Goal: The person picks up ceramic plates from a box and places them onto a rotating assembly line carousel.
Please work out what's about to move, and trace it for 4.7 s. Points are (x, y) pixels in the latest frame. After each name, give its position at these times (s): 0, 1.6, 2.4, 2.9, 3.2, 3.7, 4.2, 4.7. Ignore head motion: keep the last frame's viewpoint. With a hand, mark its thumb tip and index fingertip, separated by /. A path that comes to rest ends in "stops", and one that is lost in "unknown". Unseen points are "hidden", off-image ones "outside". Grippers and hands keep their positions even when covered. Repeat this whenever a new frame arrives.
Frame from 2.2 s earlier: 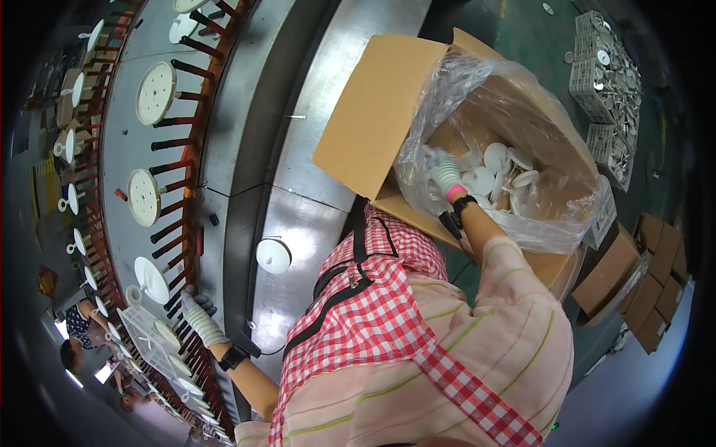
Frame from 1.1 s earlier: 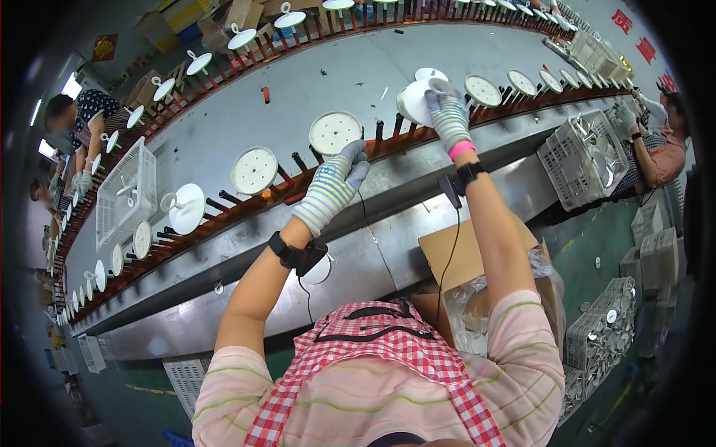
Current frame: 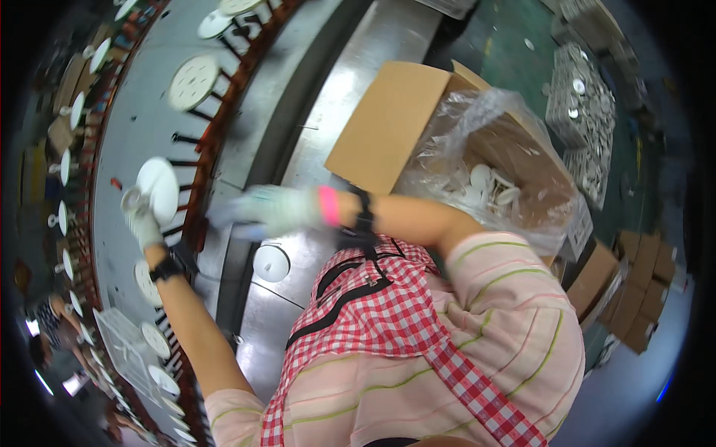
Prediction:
white round plate with ring handle: (157, 190) (171, 369) (171, 369) (171, 369) (171, 369) (171, 369) (171, 369) hidden
white round plate with ring handle: hidden hidden (216, 101) (181, 179) (148, 193) (121, 339) stops
white round plate with ring handle: hidden hidden hidden hidden hidden (500, 200) (350, 32) (213, 46)
left hand: (142, 190)/(136, 186) (337, 246)/(337, 237) (191, 72)/(194, 75) (176, 152)/(170, 157) (131, 199)/(130, 198) (296, 227)/(289, 210) (239, 120)/(235, 108) (214, 31)/(222, 45)
right hand: (243, 222)/(233, 211) (430, 205)/(431, 190) (214, 67)/(216, 61) (164, 143)/(171, 132) (241, 199)/(228, 174) (475, 205)/(474, 202) (383, 36)/(381, 15) (245, 29)/(238, 17)

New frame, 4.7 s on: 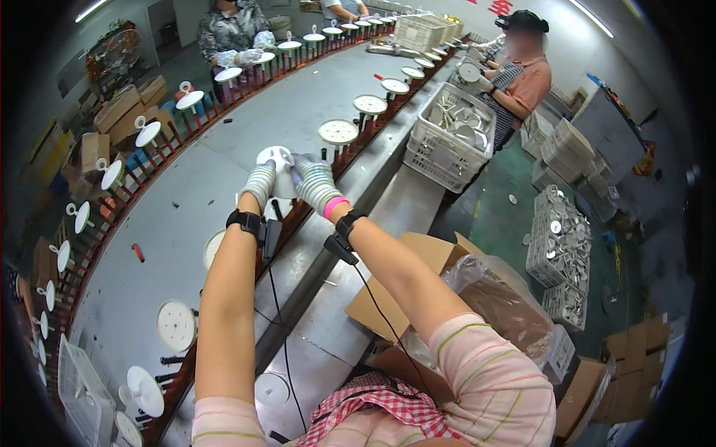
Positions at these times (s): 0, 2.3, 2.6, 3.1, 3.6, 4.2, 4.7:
white round plate with ring handle: hidden (128, 246) (141, 236) (174, 238) (144, 299) outside outside
white round plate with ring handle: hidden hidden hidden hidden hidden (460, 280) (437, 278)
left hand: (268, 157)/(269, 171) (209, 270)/(196, 246) (165, 210)/(171, 208) (179, 200)/(173, 199) (127, 292)/(122, 283) (158, 356)/(137, 350) (258, 373)/(250, 359)
right hand: (296, 167)/(293, 154) (202, 140)/(210, 117) (183, 186)/(185, 174) (172, 201)/(170, 189) (193, 325)/(180, 301) (446, 290)/(451, 285) (445, 288)/(448, 283)

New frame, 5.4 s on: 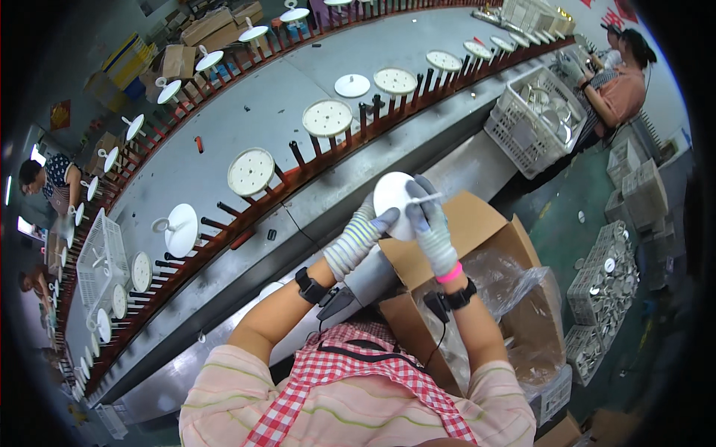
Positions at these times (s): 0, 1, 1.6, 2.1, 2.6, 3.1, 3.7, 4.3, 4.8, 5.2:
white round plate with ring handle: (396, 206) (329, 144) (148, 192) (126, 265) stops
white round plate with ring handle: hidden hidden (478, 241) (478, 241) (468, 241) (481, 220) (207, 94) (197, 158) (119, 190) (120, 196)
white round plate with ring handle: hidden hidden hidden hidden hidden hidden hidden hidden (420, 248) (474, 308)
left hand: (398, 207)/(392, 187) (330, 119)/(323, 117) (134, 191)/(133, 188) (157, 250)/(140, 253) (218, 279)/(208, 267) (263, 250)/(260, 238) (221, 94)/(222, 95) (187, 143)/(185, 139) (108, 171)/(121, 157) (109, 208)/(111, 196)
right hand: (413, 203)/(414, 184) (325, 115)/(333, 111) (283, 251)/(279, 235) (448, 263)/(455, 265) (474, 236)/(475, 237) (507, 233)/(507, 222) (240, 60)/(253, 57) (184, 126)/(195, 126) (331, 229)/(339, 220) (468, 313)/(469, 312)

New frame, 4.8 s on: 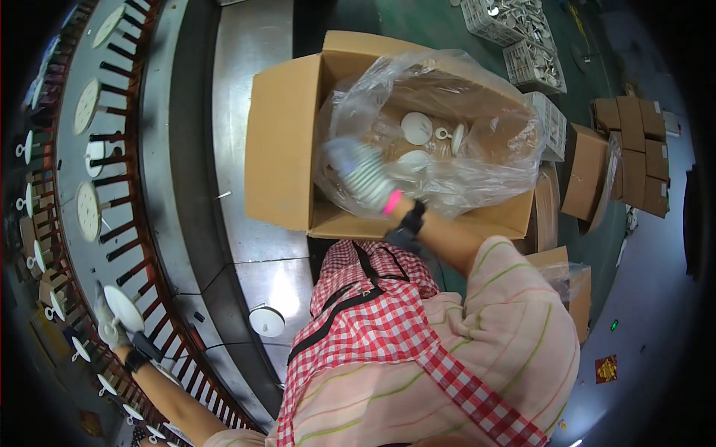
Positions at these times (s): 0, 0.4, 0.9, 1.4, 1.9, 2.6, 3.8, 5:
white round plate with ring handle: (123, 307) (122, 313) (145, 332) outside stops
white round plate with ring handle: (416, 127) (468, 153) (440, 124) (162, 66) (138, 132) (132, 263) (330, 425) (330, 425)
white round plate with ring handle: hidden hidden hidden hidden hidden hidden (464, 160) (274, 70)
left hand: (103, 303)/(100, 280) (128, 331)/(120, 320) (142, 358)/(143, 349) (196, 275)/(187, 263) (148, 78)/(146, 79) (128, 234)/(120, 224) (440, 179)/(430, 154) (229, 52)/(231, 63)
right hand: (335, 161)/(334, 149) (464, 160)/(464, 159) (465, 117)/(465, 105) (186, 23)/(179, 15) (179, 74)/(168, 65) (164, 237)/(155, 222) (473, 159)/(475, 150) (263, 59)/(248, 46)

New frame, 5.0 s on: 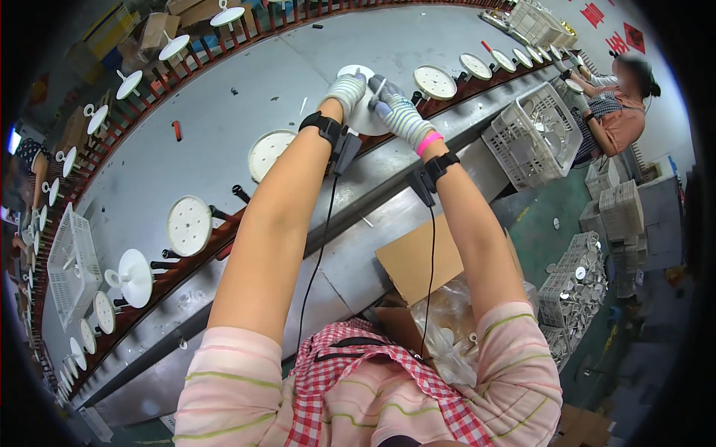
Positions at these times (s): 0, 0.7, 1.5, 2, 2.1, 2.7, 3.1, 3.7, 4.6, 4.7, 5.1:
white round plate with ring handle: (369, 112) (162, 164) (125, 301) stops
white round plate with ring handle: hidden hidden hidden hidden hidden (402, 282) (441, 303) (340, 133) (209, 140) (187, 144) (90, 310)
clear plastic box liner: (459, 324) (459, 324) (443, 262) (428, 273) (436, 273) (494, 325) stops
left hand: (355, 71)/(350, 82) (143, 157)/(131, 144) (415, 290)/(422, 282) (324, 281)/(330, 254) (326, 277)/(332, 247) (384, 303)/(390, 272) (431, 287)/(447, 277) (331, 85)/(329, 100) (201, 123)/(199, 116) (187, 130)/(182, 125) (275, 215)/(259, 189)
right hand: (371, 99)/(371, 80) (243, 225)/(238, 217) (389, 320)/(375, 310) (425, 303)/(418, 311) (421, 282)/(420, 279) (421, 284)/(420, 273) (449, 281)/(442, 270) (344, 116)/(352, 100) (488, 303)/(482, 321) (451, 328)/(451, 337) (451, 332)/(455, 329)

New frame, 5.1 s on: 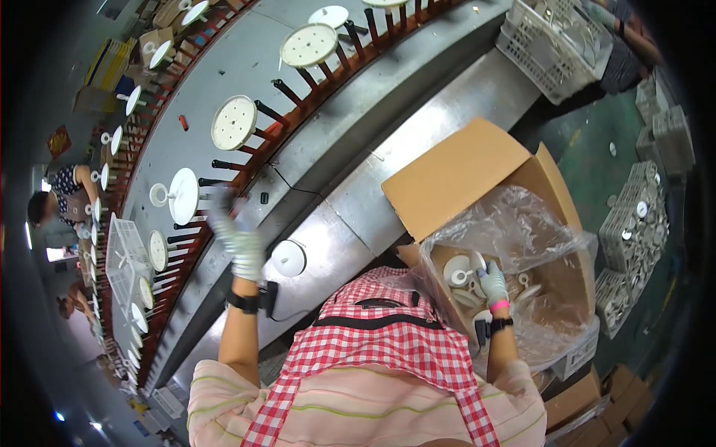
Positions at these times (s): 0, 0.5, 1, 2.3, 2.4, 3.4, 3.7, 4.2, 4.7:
white round plate with ring handle: (479, 266) (373, 136) (297, 58) (194, 152) stops
white round plate with ring handle: (479, 264) (479, 264) (479, 264) (479, 264) (478, 269) (431, 118) (385, 24) (303, 68) (282, 115)
left hand: (243, 202)/(226, 185) (376, 133)/(374, 102) (290, 70)/(281, 65) (294, 220)/(289, 203) (310, 234)/(310, 217) (339, 227)/(338, 217) (324, 212)/(324, 202) (278, 59)/(281, 56) (271, 96)/(258, 88)
right hand: (479, 268)/(484, 263) (398, 140)/(399, 105) (308, 46)/(314, 29) (471, 273)/(469, 284) (463, 275)/(466, 280) (468, 115)/(463, 115) (384, 1)/outside (300, 63)/(295, 45) (260, 87)/(273, 85)

